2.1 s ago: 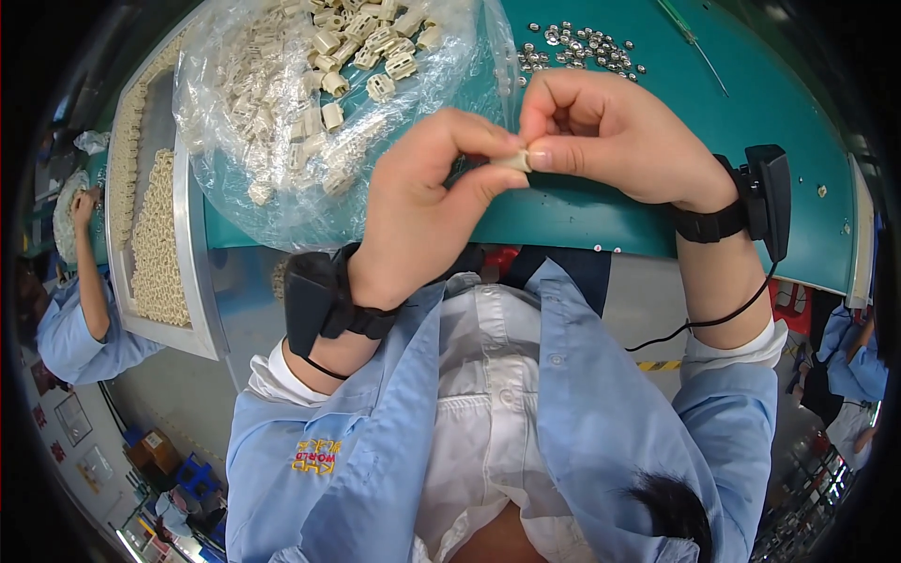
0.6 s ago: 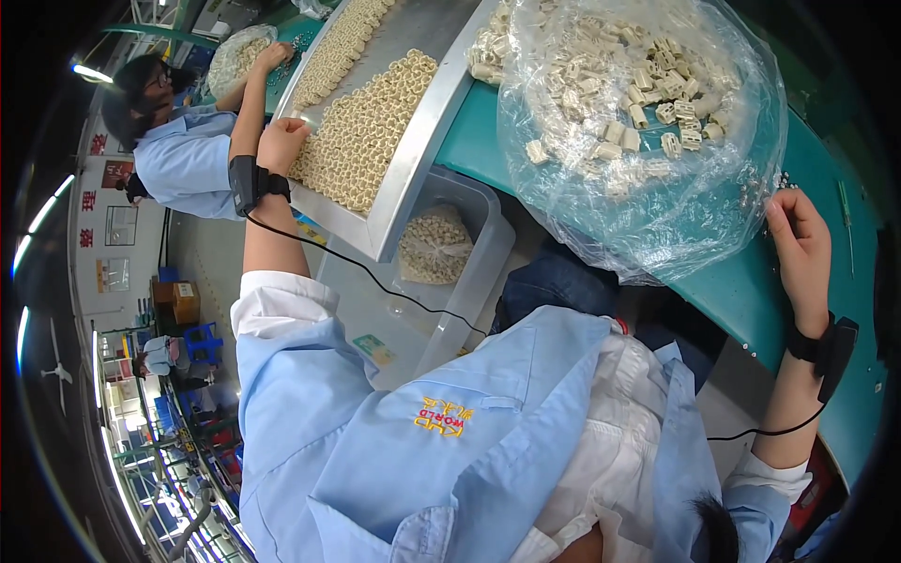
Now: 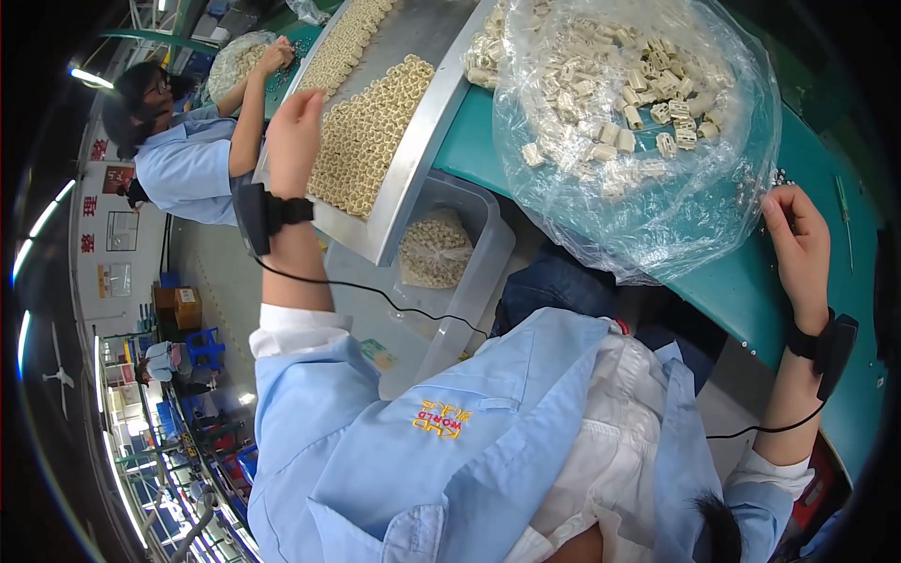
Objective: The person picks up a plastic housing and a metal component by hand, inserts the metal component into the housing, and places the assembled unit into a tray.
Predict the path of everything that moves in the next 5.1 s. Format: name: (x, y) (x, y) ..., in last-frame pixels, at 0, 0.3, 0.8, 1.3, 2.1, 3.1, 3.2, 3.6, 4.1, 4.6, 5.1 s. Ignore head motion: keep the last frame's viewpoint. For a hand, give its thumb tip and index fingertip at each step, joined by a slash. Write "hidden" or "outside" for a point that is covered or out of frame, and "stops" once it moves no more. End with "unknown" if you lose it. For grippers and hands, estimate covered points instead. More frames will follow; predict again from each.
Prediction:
left hand: (322, 98)/(324, 94) (641, 132)/(638, 113) (653, 116)/(640, 102) (660, 94)/(653, 83) (727, 199)/(738, 194) (723, 207)/(736, 198) (722, 207)/(734, 195) (726, 220)/(731, 194) unknown

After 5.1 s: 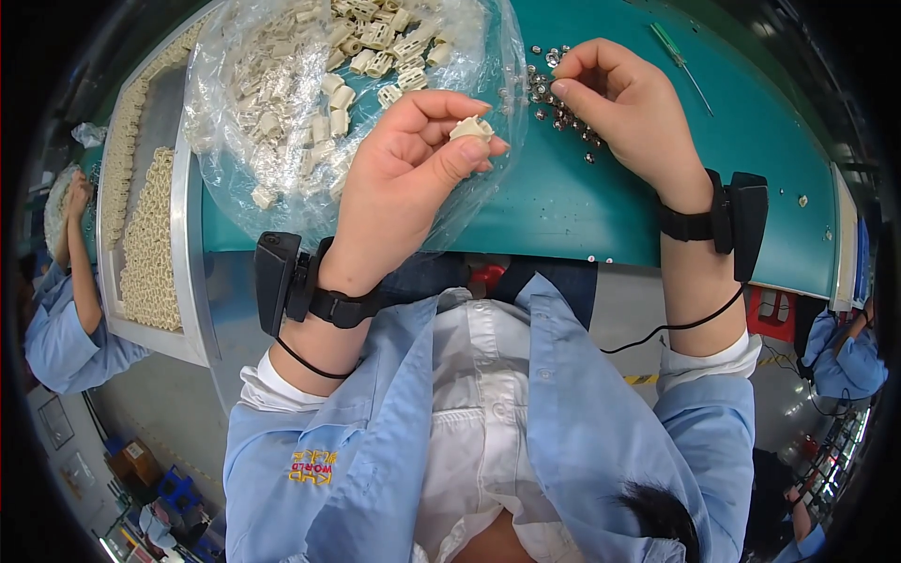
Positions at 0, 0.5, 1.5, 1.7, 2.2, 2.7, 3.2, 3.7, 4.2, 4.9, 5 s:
cream plastic housing: (472, 129) (471, 130) (495, 157) (497, 164) (472, 159) (431, 158) hidden hidden hidden hidden hidden
small silver metal component: hidden (561, 96) (510, 148) hidden hidden hidden hidden hidden hidden hidden hidden
left hand: (480, 143)/(481, 110) (479, 139)/(483, 107) (499, 172)/(488, 137) (500, 180)/(491, 148) (480, 175)/(483, 140) (413, 173)/(405, 131) (112, 221)/(111, 210) (130, 250)/(128, 249) (136, 215)/(138, 202) (406, 98)/(406, 80) (405, 101)/(404, 81)
right hand: (559, 87)/(556, 75) (572, 88)/(554, 72) (522, 156)/(525, 149) (522, 165)/(528, 156) (536, 139)/(536, 125) (554, 82)/(555, 77) (551, 90)/(555, 87) (552, 88)/(558, 86) (556, 93)/(559, 90) (567, 76)/(573, 76) (561, 80)/(568, 80)

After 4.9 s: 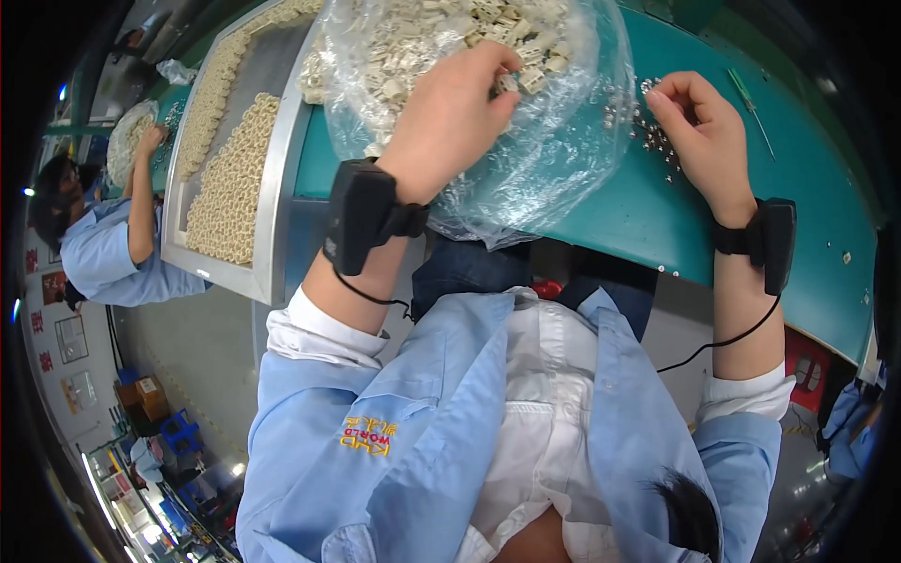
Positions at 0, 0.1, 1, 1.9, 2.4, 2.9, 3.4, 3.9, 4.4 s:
cream plastic housing: (504, 84) (508, 86) (561, 104) (582, 131) (595, 141) (597, 153) (599, 168) (596, 161) (589, 154)
small silver metal component: hidden hidden hidden hidden (639, 130) (612, 150) hidden hidden hidden
left hand: (511, 91)/(512, 75) (510, 92)/(511, 76) (566, 111)/(562, 89) (582, 136)/(586, 117) (596, 157)/(598, 124) (599, 167)/(600, 140) (599, 180)/(599, 152) (598, 174)/(605, 152) (587, 170)/(604, 132)
right hand: (654, 97)/(659, 98) (649, 100)/(655, 102) (630, 112)/(637, 106) (636, 107)/(632, 103) (649, 130)/(634, 121) (623, 149)/(620, 136) (622, 171)/(627, 153) (618, 163)/(625, 149) (629, 104)/(633, 111)

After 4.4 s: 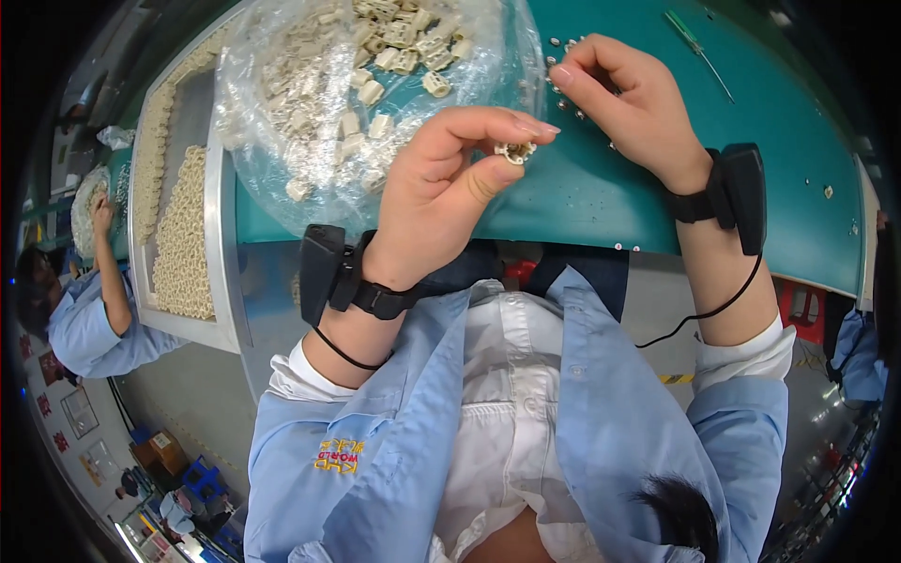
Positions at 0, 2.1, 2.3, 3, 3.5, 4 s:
left hand: (517, 167)/(528, 123) (167, 242)/(166, 242) (165, 240)/(165, 242) (176, 222)/(174, 239) stops
right hand: (560, 80)/(567, 85) (583, 93)/(593, 99) stops

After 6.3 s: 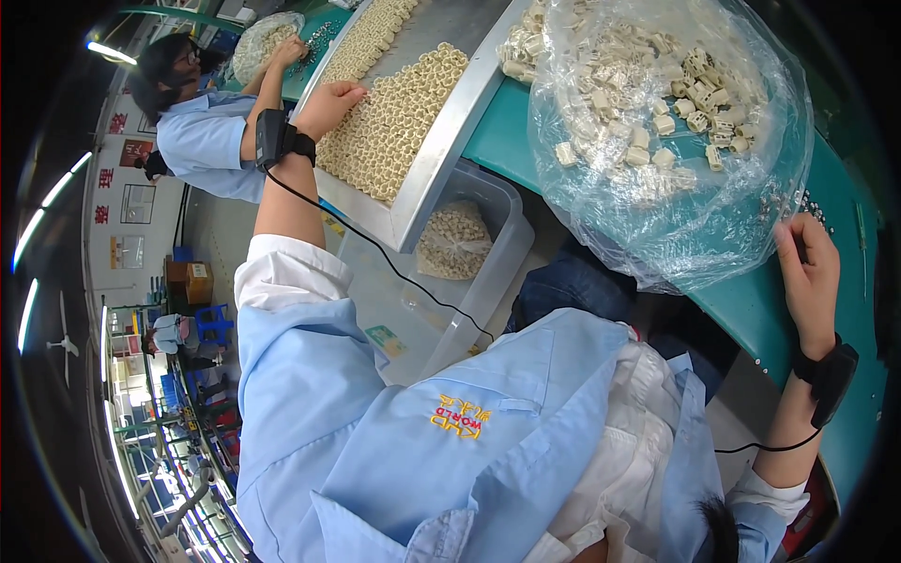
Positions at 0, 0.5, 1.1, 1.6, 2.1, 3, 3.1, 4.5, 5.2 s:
small silver metal component: hidden hidden hidden hidden hidden (800, 224) (800, 225) (769, 263) hidden
left hand: (360, 93)/(364, 94) (378, 77)/(382, 76) (498, 75)/(511, 59) (696, 168)/(701, 154) (761, 216)/(763, 209) (754, 250)/(766, 252) (754, 250)/(767, 252) (754, 265)/(761, 236) (755, 276)/(761, 249)

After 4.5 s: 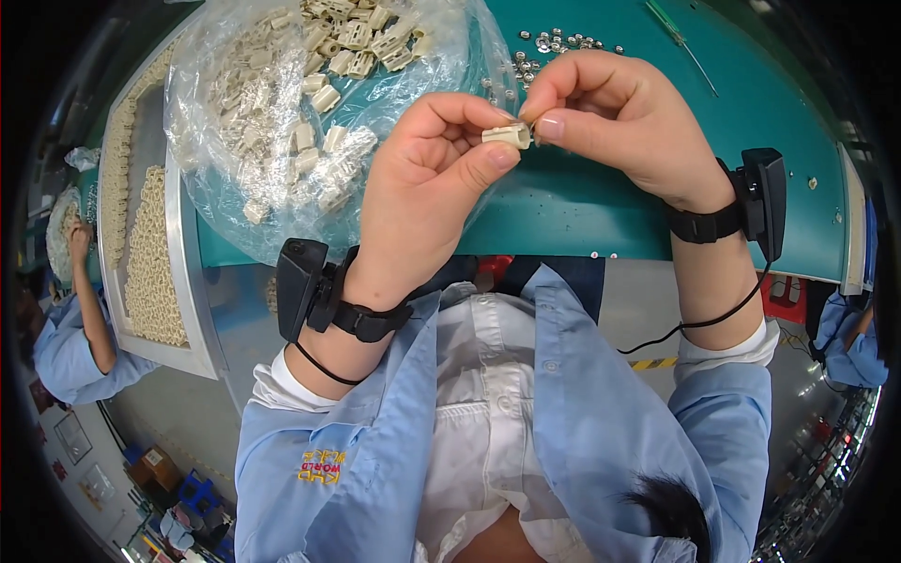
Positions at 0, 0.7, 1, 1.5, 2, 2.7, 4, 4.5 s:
cream plastic housing: (505, 137) (511, 147) (520, 162) (508, 152) (285, 183) (139, 318) hidden hidden
left hand: (508, 152)/(498, 113) (519, 162)/(507, 126) (528, 175)/(518, 142) (494, 171)/(498, 134) (285, 202)/(259, 149) (132, 307)/(129, 304) (339, 91)/(333, 75) (351, 87)/(346, 68)
right hand: (545, 122)/(541, 115) (534, 151)/(543, 136) (540, 164)/(549, 149) (540, 72)/(551, 75) (558, 78)/(564, 80) (558, 80)/(570, 87) (556, 48)/(565, 54) (552, 56)/(562, 59)

